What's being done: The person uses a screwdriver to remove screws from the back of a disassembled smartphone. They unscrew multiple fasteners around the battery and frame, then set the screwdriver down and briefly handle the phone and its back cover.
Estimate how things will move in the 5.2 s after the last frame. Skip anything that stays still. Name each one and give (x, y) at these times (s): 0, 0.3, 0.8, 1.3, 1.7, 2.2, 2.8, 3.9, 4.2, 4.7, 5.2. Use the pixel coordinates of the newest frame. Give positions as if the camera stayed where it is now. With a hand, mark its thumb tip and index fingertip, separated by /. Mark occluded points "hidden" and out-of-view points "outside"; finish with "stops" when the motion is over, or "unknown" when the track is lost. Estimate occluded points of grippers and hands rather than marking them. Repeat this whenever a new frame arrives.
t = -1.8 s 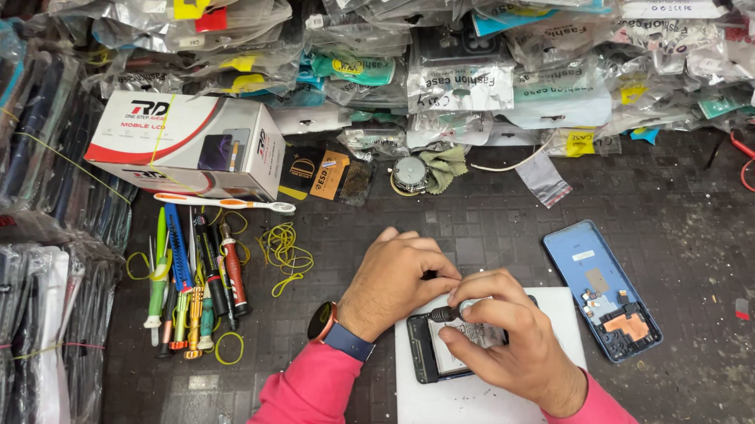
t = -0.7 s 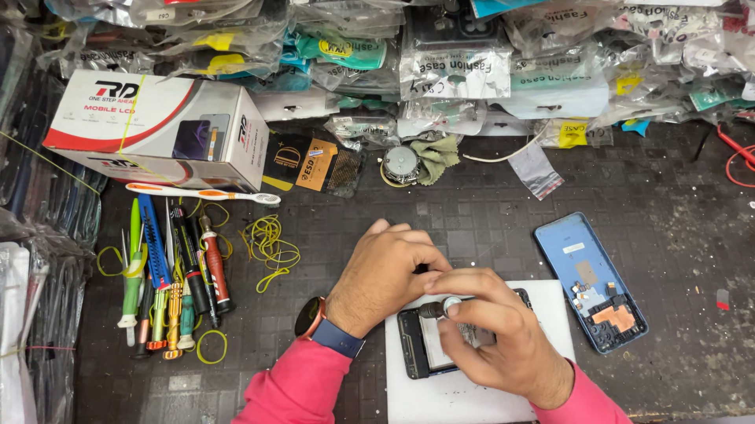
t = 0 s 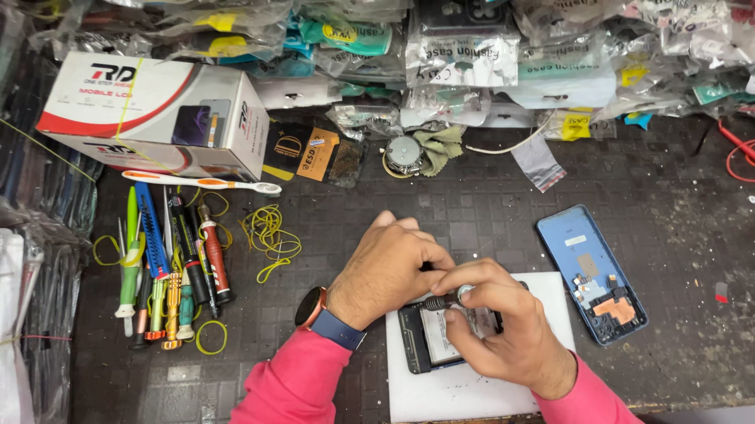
black precision screwdriver with silver cap: (448, 299) (448, 301) (444, 314) (444, 317) (442, 309) (438, 307) (434, 315) (434, 307) (420, 297) (417, 311) (426, 300)
opened black smartphone with exposed battery: (462, 330) (462, 330) (459, 343) (458, 358) (464, 365) (464, 365) (464, 374) (468, 370) (468, 370) (463, 367) (460, 366)
left hand: (449, 283)/(447, 276) (445, 292)/(440, 282) (445, 304)/(445, 293) (442, 305)/(437, 297) (406, 305)/(391, 306) (409, 417)/(396, 400) outside/(396, 406) outside outside (399, 364)/(390, 362) outside/(403, 415)
right hand: (447, 311)/(472, 293) (438, 311)/(469, 295) (429, 323)/(467, 316) (430, 329)/(464, 321) (439, 325)/(464, 297) (438, 325)/(458, 294) (433, 328)/(453, 302) (433, 323)/(448, 295) (422, 317)/(429, 282) (413, 333)/(431, 307) (415, 320)/(439, 293)

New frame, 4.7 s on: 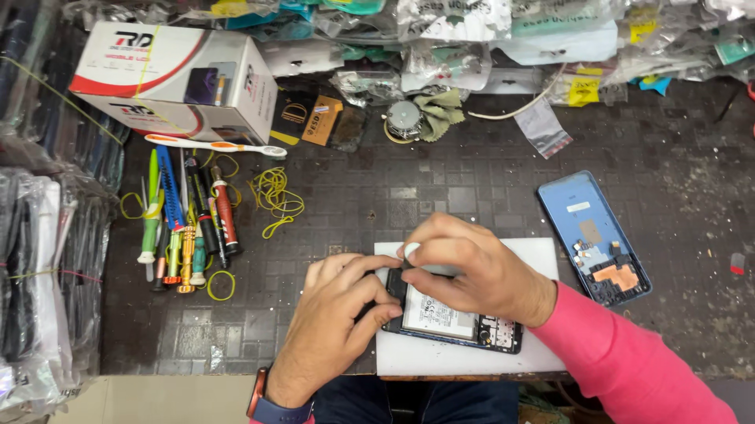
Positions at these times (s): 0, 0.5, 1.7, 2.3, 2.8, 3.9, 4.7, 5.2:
left hand: (395, 312)/(387, 310) (399, 374)/(397, 357) (383, 353)/(378, 339) (639, 262)/(613, 246) (441, 354)/(427, 330) (402, 359)/(380, 278) stops

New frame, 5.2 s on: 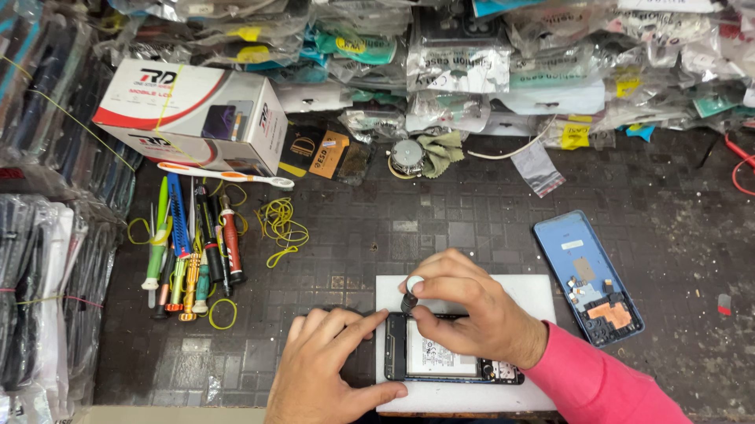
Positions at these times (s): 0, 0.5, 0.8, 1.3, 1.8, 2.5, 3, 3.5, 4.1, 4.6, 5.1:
black precision screwdriver with silver cap: (410, 296) (418, 301) (416, 304) (421, 306) (418, 307) (418, 302) (427, 281) (422, 294) (402, 321) (403, 337) (401, 339)
left hand: (403, 397)/(382, 313) (400, 396)/(380, 311) (401, 393)/(381, 311) (401, 396)/(382, 314) (401, 397)/(383, 315) (400, 398)/(382, 315) (391, 349)/(382, 306) (379, 312)/(374, 306) stops
right hand: (411, 316)/(421, 287) (419, 318)/(432, 292) (424, 322)/(433, 297) (412, 325)/(439, 301) (413, 323)/(433, 298) (430, 315)/(431, 298) (427, 302)/(449, 261) (418, 313)/(444, 283) (404, 339)/(418, 312) (399, 363)/(412, 342) (395, 361)/(404, 346)

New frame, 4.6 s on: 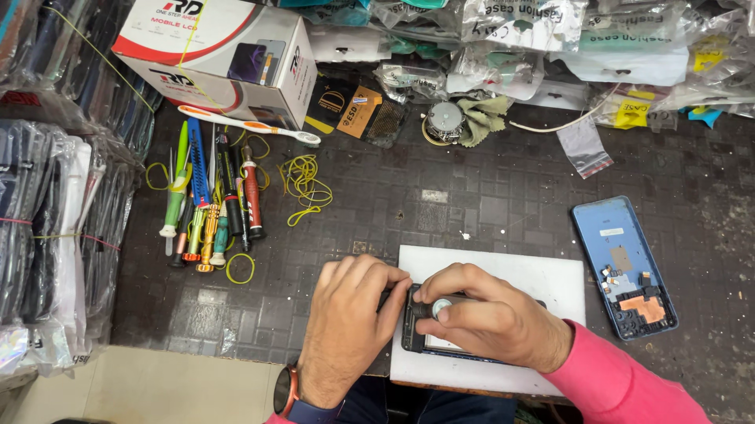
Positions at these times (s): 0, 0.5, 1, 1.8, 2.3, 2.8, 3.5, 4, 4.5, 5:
black precision screwdriver with silver cap: (433, 310) (432, 312) (430, 308) (429, 310) (426, 299) (431, 296) (431, 303) (435, 301) (435, 293) (464, 261)
right hand: (424, 335)/(444, 316) (421, 333)/(436, 320) (418, 334)/(435, 310) (418, 333)/(434, 311) (423, 322)/(433, 305) (433, 317)/(452, 302) (434, 321)/(451, 307) (424, 322)/(452, 307) (430, 310)/(462, 290) (461, 276)/(506, 246)

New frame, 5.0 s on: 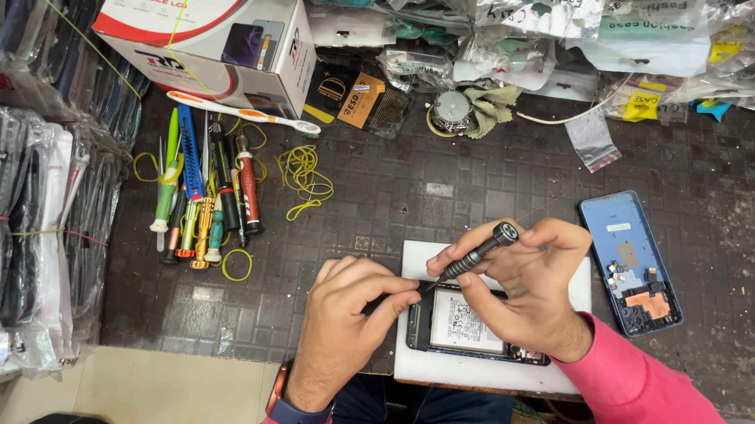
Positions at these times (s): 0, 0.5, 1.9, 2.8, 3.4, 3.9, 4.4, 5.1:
black precision screwdriver with silver cap: (472, 257) (573, 163) (441, 280) (433, 317) (435, 304) (430, 307) (441, 304) (440, 306)
left hand: (414, 297)/(409, 287) (574, 388)/(561, 373) (445, 359)/(402, 297) (446, 358)/(412, 276) (450, 364)/(409, 280) (447, 366)/(411, 282) (451, 373)/(411, 281) (402, 358)/(387, 335)
right hand: (467, 272)/(518, 242) (549, 178)/(623, 155) (433, 303)/(462, 261) (426, 336)/(446, 318) (429, 323)/(446, 301) (434, 323)/(443, 302) (432, 322)/(453, 294) (435, 320)/(459, 297)

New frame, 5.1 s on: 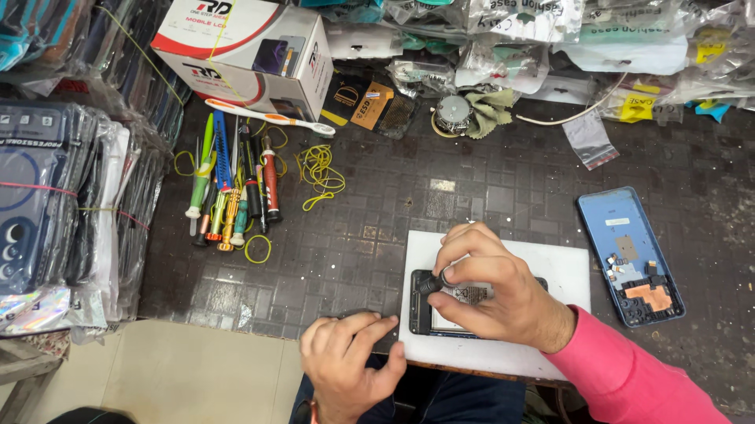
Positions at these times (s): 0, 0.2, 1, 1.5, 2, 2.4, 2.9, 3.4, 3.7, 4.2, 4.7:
black precision screwdriver with silver cap: (438, 280) (437, 273) (437, 277) (438, 275) (448, 263) (448, 270) (436, 282) (434, 304) (427, 295) stops
left hand: (405, 337)/(392, 314) (408, 349)/(382, 284) (422, 345)/(415, 265) (424, 345)/(412, 265) (415, 312)/(404, 277) (403, 299)/(397, 292) (402, 294)/(396, 286) stops
right hand: (434, 297)/(453, 268) (446, 287)/(454, 262) (435, 298)/(454, 263) (445, 286)/(455, 261) (445, 287)/(470, 245) (443, 291)/(475, 250) (433, 305)/(447, 269) (423, 326)/(442, 299) (425, 314)/(433, 284) stops

